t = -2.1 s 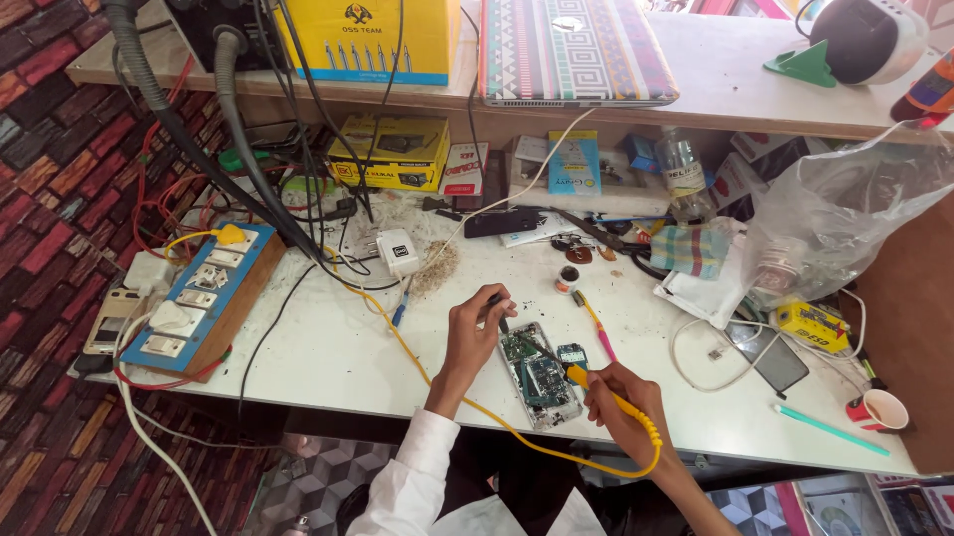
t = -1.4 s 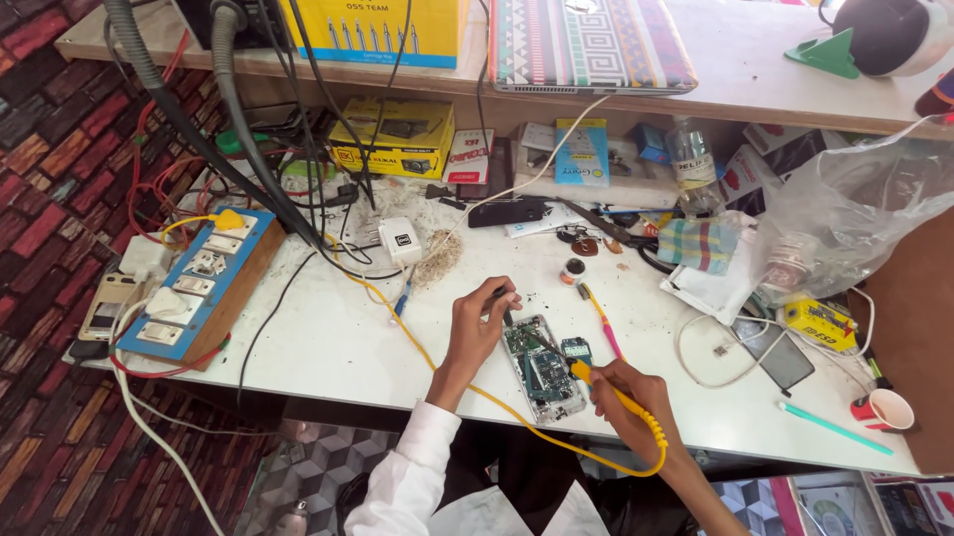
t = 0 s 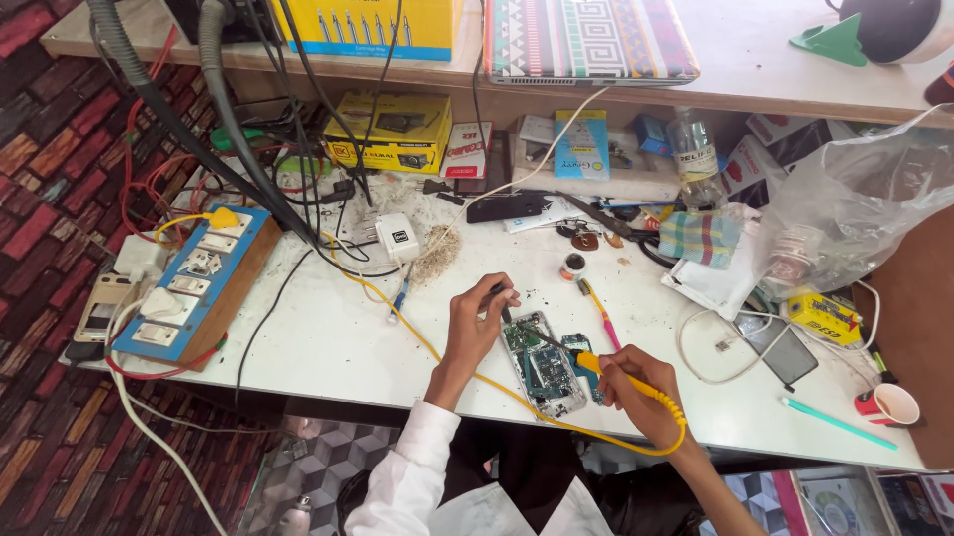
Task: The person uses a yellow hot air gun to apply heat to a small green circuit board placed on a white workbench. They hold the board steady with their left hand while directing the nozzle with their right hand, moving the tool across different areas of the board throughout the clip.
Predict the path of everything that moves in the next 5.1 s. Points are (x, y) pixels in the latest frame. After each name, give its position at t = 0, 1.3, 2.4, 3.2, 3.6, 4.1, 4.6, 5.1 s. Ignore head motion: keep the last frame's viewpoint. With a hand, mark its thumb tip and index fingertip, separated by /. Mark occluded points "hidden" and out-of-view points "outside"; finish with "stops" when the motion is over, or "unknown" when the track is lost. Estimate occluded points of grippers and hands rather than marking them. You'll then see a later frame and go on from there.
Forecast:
yellow soldering iron: (616, 374) (612, 379) (606, 385) (594, 389) (595, 390) (593, 393) stops
right hand: (604, 364)/(600, 375) (602, 368)/(598, 377) (596, 379)/(596, 383) (585, 381)/(583, 385) (587, 382)/(587, 387) (583, 384)/(586, 391) (579, 382)/(585, 389) (575, 383)/(578, 386)

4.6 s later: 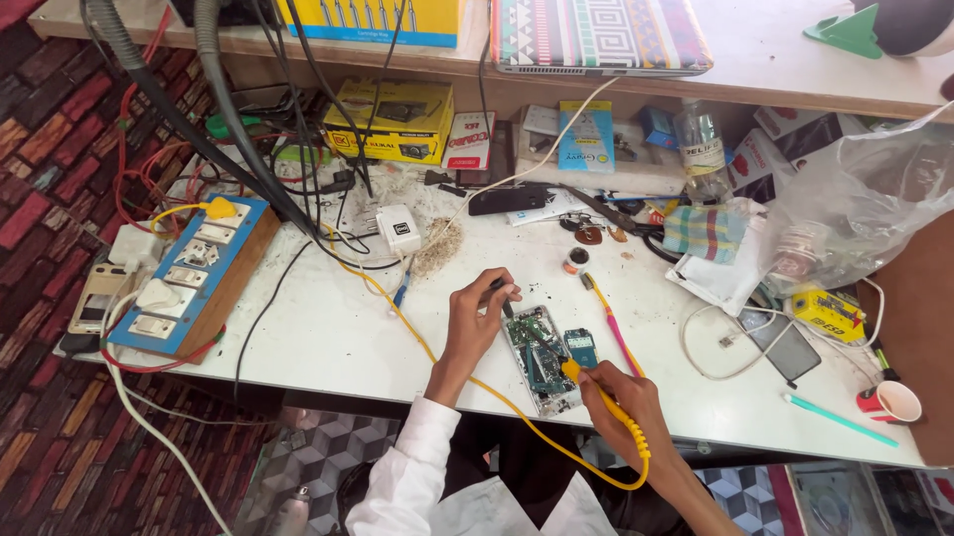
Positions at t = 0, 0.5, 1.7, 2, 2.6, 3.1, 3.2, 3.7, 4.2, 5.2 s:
yellow soldering iron: (593, 389) (589, 392) (604, 383) (605, 383) (612, 375) (623, 369) (617, 374) stops
left hand: (510, 287)/(513, 282) (510, 287)/(513, 282) (521, 297)/(524, 284) stops
right hand: (582, 380)/(587, 387) (577, 381)/(580, 383) (597, 375)/(598, 383) (597, 372)/(598, 383) (606, 368)/(609, 376) (619, 363)/(615, 367) (613, 369)/(611, 374) (614, 369)/(610, 373) (600, 370)/(600, 368) (608, 364)/(609, 379)

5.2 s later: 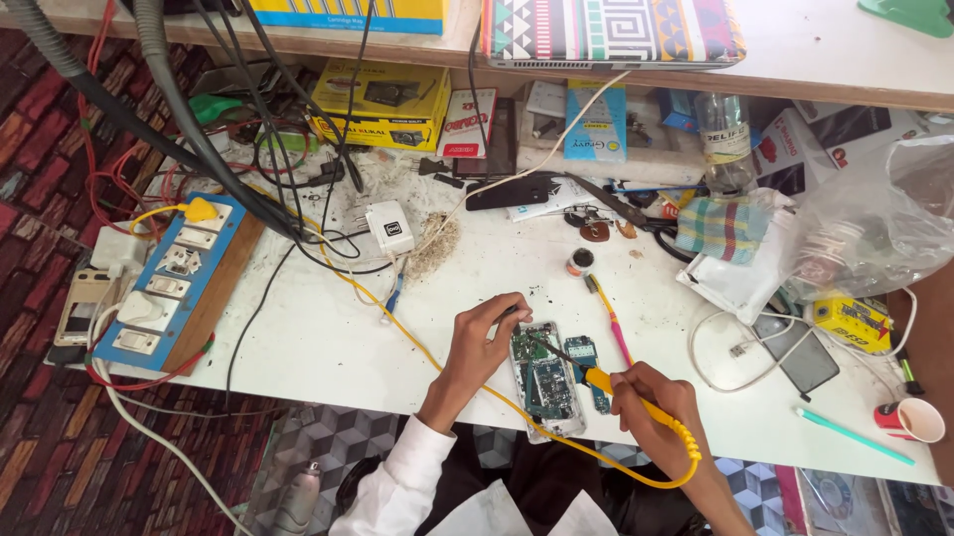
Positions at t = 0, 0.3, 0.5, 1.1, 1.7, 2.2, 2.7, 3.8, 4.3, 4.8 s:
yellow soldering iron: (622, 393) (618, 393) (620, 393) (623, 390) (632, 379) stops
right hand: (617, 384)/(617, 398) (612, 389)/(611, 391) (613, 384)/(618, 395) (615, 382)/(618, 395) (628, 370)/(622, 381) (624, 371)/(617, 376) (630, 368)/(624, 381) stops

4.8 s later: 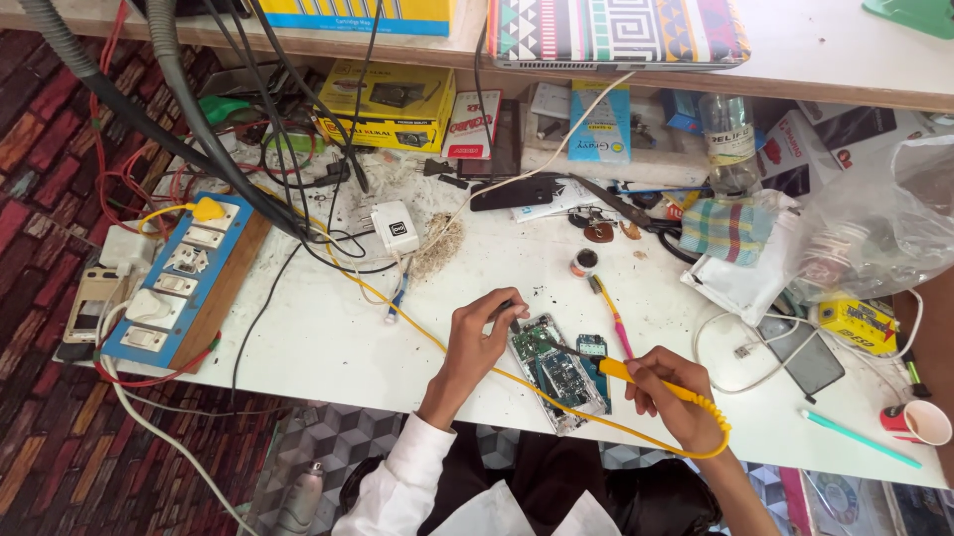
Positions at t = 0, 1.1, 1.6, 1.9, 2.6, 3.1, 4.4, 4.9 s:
right hand: (636, 369)/(628, 377) (639, 366)/(632, 372) (648, 367)/(638, 372) (641, 366)/(634, 376) (642, 367)/(635, 379) (644, 372)/(635, 378) (626, 387)/(622, 389) (632, 382)/(633, 393)

